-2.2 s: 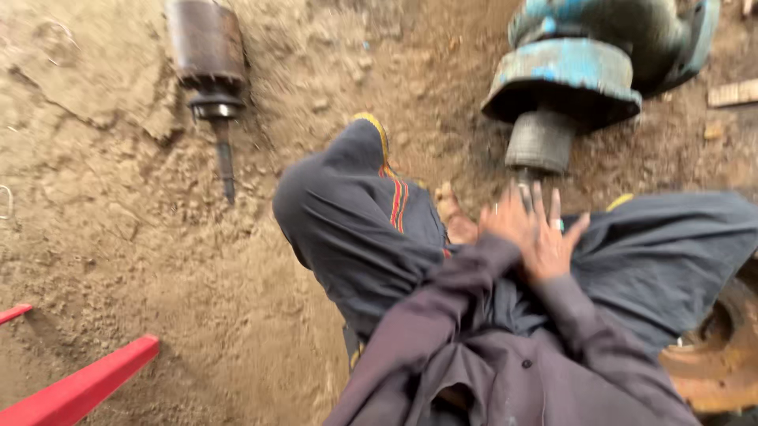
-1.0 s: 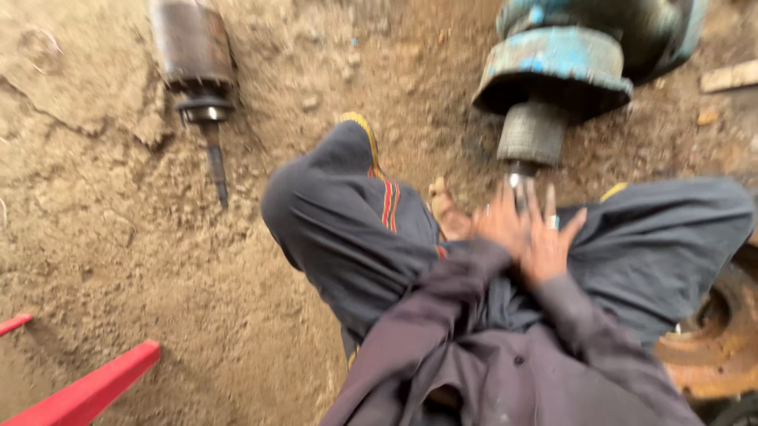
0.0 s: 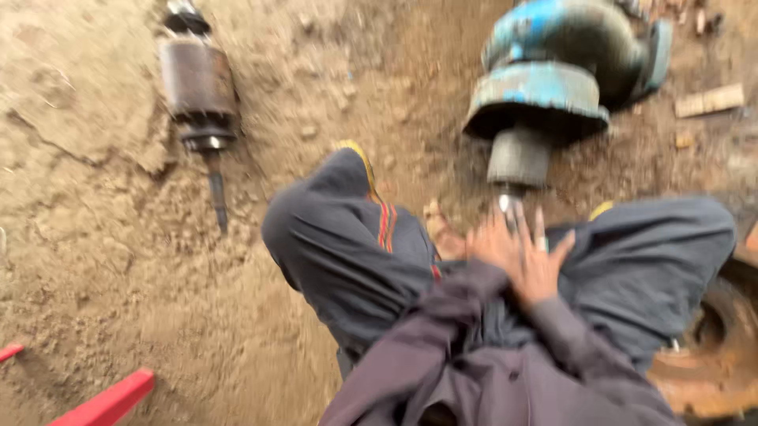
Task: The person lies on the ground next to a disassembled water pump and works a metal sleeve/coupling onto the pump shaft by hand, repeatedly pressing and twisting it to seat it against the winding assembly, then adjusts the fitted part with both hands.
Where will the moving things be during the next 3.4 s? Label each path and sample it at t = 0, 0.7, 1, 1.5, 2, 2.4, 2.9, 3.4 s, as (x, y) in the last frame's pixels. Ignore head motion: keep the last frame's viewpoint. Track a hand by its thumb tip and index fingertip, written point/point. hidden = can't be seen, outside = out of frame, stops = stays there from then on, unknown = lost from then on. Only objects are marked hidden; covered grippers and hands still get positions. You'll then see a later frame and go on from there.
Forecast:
small metal sleeve: (509, 205) (509, 203) (512, 205) (509, 205) (501, 210) (491, 206) stops
left hand: (519, 225)/(493, 198) (519, 225)/(495, 205) (521, 229)/(499, 201) (517, 228)/(497, 199) (504, 230)/(486, 203) (486, 214)/(478, 203) (485, 219)/(468, 208) (483, 226)/(475, 199)
right hand: (505, 250)/(509, 215) (507, 245)/(508, 211) (503, 251)/(508, 218) (498, 253)/(508, 215) (493, 246)/(501, 211) (494, 224)/(511, 207) stops

